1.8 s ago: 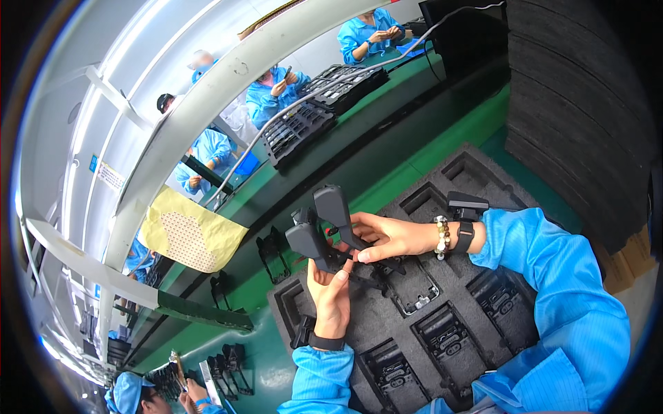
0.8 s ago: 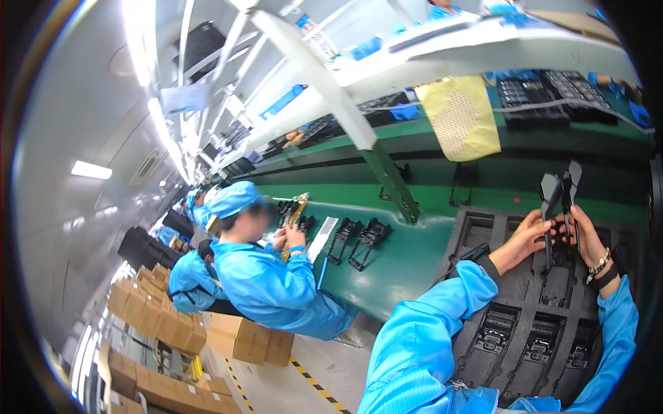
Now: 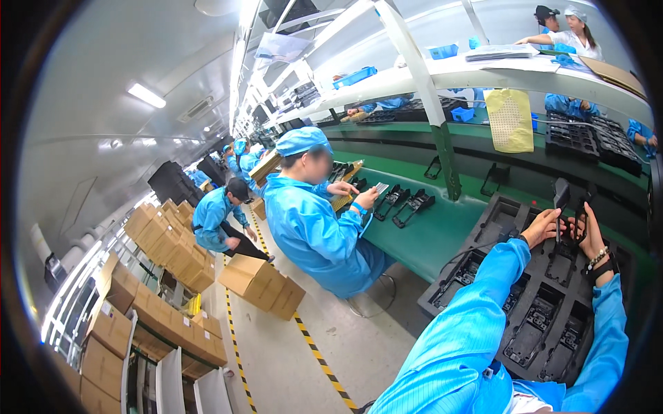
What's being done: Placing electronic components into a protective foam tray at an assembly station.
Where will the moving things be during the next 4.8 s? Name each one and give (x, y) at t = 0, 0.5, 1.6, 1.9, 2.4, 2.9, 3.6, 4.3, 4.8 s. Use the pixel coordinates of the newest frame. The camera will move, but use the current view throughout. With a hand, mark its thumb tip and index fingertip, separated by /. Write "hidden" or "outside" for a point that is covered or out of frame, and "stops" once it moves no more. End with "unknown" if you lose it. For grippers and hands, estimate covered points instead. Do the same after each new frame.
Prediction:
black plastic component with open frame: (580, 215) (579, 213) (580, 215) (580, 211) (579, 211) (578, 211) (578, 210) (580, 208) (585, 201)
left hand: (558, 209)/(561, 213) (566, 224)/(565, 218) (560, 235)/(558, 226) (560, 232)/(559, 225) (561, 233)/(559, 225) (561, 234)/(559, 226) (560, 233)/(559, 225) (562, 232)/(561, 225) (554, 228)/(554, 225)
right hand: (588, 202)/(580, 215) (589, 204)/(579, 217) (591, 216)/(575, 225) (591, 214)/(575, 223) (589, 214)/(574, 223) (589, 214)/(574, 223) (588, 214)/(575, 222) (586, 219)/(575, 225) (573, 220)/(565, 224)

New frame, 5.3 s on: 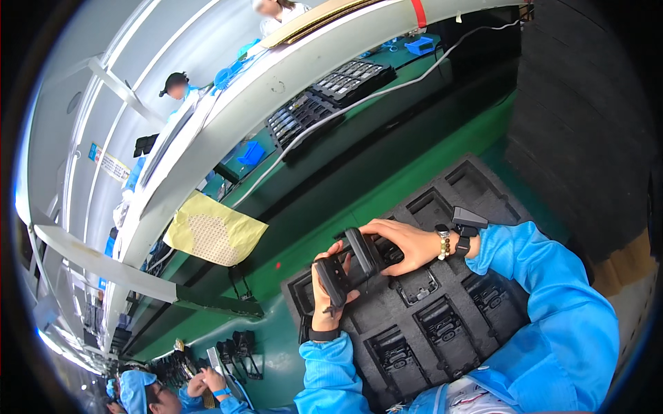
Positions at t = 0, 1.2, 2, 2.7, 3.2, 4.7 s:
black plastic component with open frame: (367, 254) (330, 210) (332, 229) stops
black plastic component with open frame: (331, 282) (314, 261) (399, 163) (403, 151) (372, 172) (372, 172)
black plastic component with open frame: (413, 283) (413, 283) (413, 283) (413, 283) (413, 283) (389, 244)
left hand: (363, 294)/(330, 249) (321, 255)/(335, 240) (333, 251)/(345, 238) (338, 252)/(347, 240) (383, 346)/(362, 320) (329, 384)/(334, 364)
right hand: (386, 270)/(358, 228) (336, 199)/(338, 197) (400, 151)/(399, 152) (402, 162)/(404, 154) (418, 256)/(401, 230) (390, 236)/(379, 217)

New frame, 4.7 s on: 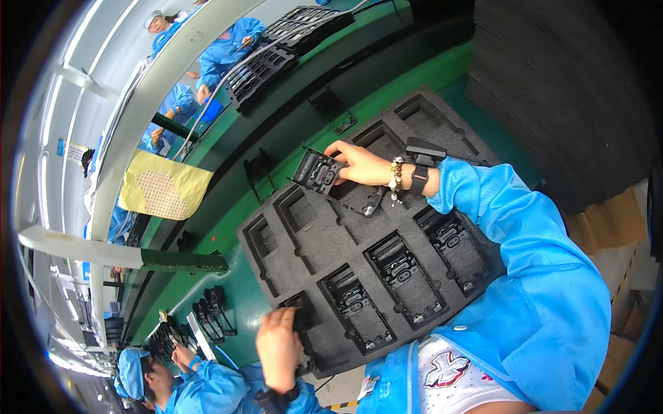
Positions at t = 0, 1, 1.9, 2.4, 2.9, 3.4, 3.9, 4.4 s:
black plastic component with open frame: (331, 180) (325, 160) (320, 163) (321, 152) (317, 155) (316, 155) (324, 151) (339, 148)
black plastic component with open frame: (298, 319) (284, 194) (301, 189) (292, 193) (282, 194) (291, 185) (295, 183) (293, 179)
left hand: (290, 333)/(293, 311) (262, 201)/(279, 172) (320, 196)/(272, 177) (284, 197)/(291, 180) (274, 197)/(271, 190) (281, 193)/(283, 187) (277, 189)/(287, 179) (282, 188)/(282, 173)
right hand: (338, 174)/(326, 155) (336, 137)/(316, 152) (332, 191)/(315, 153) (330, 156)/(308, 153) (330, 145)/(317, 161) (334, 146)/(318, 158) (346, 133)/(335, 150) (346, 130)/(328, 156)

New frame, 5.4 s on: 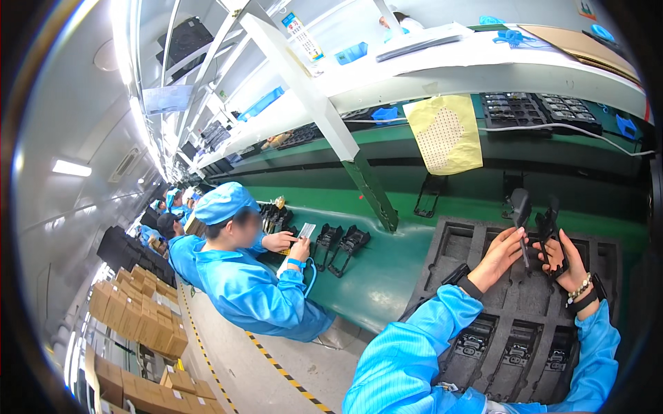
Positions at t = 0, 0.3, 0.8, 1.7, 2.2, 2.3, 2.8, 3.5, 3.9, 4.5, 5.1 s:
black plastic component with open frame: (549, 233) (548, 233) (546, 233) (547, 232) (547, 232) (548, 231) (545, 231) (567, 225) (561, 226) (567, 230) (568, 246)
black plastic component with open frame: (520, 220) (518, 223) (520, 226) (520, 227) (520, 227) (521, 227) (520, 227) (519, 232) (523, 229) (519, 228) (513, 248)
left hand: (519, 231)/(521, 228) (523, 235)/(523, 227) (524, 237)/(522, 228) (524, 238)/(522, 229) (524, 239)/(523, 230) (524, 239)/(523, 230) (524, 238)/(521, 229) (514, 242)/(515, 233) (518, 245)/(518, 231) (516, 261)/(513, 221) (522, 273)/(513, 220)
right hand: (564, 228)/(540, 237) (561, 229)/(541, 237) (559, 231)/(541, 237) (559, 231)/(541, 238) (559, 232)/(542, 239) (560, 232)/(542, 239) (558, 232)/(540, 239) (543, 247)/(531, 238) (535, 262)/(534, 230) (533, 274)/(538, 226) (539, 272)/(545, 227)

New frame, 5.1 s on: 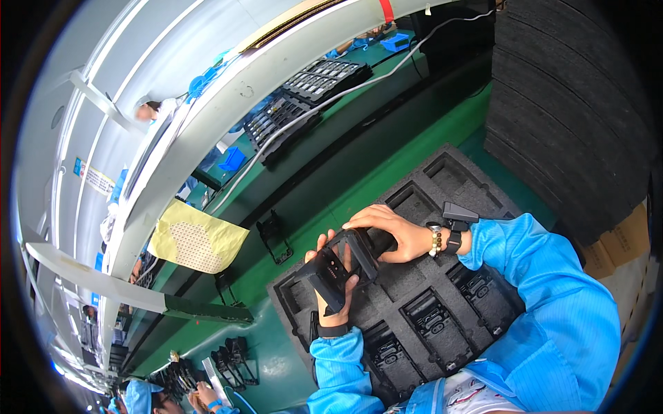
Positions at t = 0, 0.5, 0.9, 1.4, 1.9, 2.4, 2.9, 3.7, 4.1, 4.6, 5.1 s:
black plastic component with open frame: (364, 252) (351, 203) (337, 182) (346, 197) stops
black plastic component with open frame: (325, 282) (322, 246) (325, 246) (302, 245) (373, 148) (425, 131) (409, 136) (391, 144) (391, 144) (391, 144) hidden
black plastic component with open frame: (388, 354) (388, 354) (388, 354) (388, 354) (388, 354) (388, 354) (388, 354) (388, 354) (389, 359) (387, 361) (359, 217)
black plastic component with open frame: hidden hidden hidden hidden hidden hidden hidden (516, 249) (513, 246) (516, 232) (460, 136)
left hand: (362, 281)/(313, 248) (327, 261)/(325, 236) (339, 255)/(334, 234) (313, 252)/(315, 246) (321, 254)/(326, 242) (333, 251)/(339, 241) (329, 249)/(337, 241) (389, 373)/(360, 353) (371, 361)/(360, 338) (364, 359)/(369, 328) (359, 235)/(329, 207)
right hand: (383, 257)/(348, 225) (354, 186)/(346, 197) (345, 172)/(344, 172) (340, 263)/(335, 249) (382, 138)/(382, 146) (422, 121)/(421, 131) (415, 127)/(418, 127) (531, 258)/(527, 234) (532, 244)/(520, 227) (533, 226)/(517, 205) (479, 152)/(464, 129)

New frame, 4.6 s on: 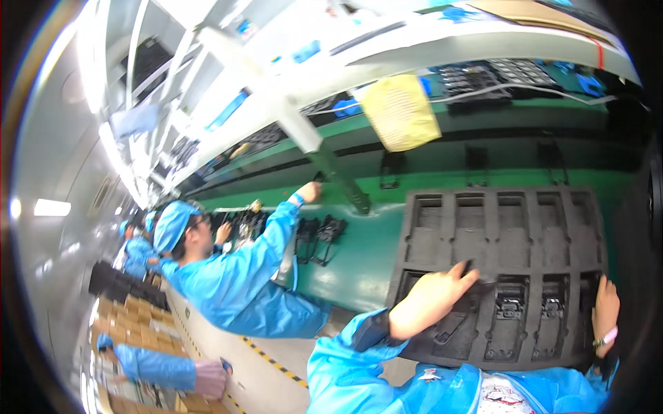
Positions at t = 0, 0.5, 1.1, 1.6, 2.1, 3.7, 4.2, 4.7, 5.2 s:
black plastic component with open frame: (463, 305) (513, 187) (492, 198) (497, 199) (505, 201) (509, 206) (512, 201) (508, 210) (500, 212)
black plastic component with open frame: (590, 300) (604, 188) (554, 176) (547, 187) (547, 189) hidden (551, 185) (548, 191) (540, 192)
left hand: (448, 291)/(474, 267) (504, 200)/(496, 164) (491, 207)/(480, 179) (495, 205)/(480, 180) (500, 208)/(490, 182) (512, 206)/(512, 183) (509, 209)/(509, 187) (504, 213)/(500, 188) (499, 218)/(499, 195)
right hand: (602, 308)/(606, 278) (609, 210)/(609, 185) (555, 182)/(549, 169) (552, 187)/(545, 177) (553, 189)/(548, 180) unknown

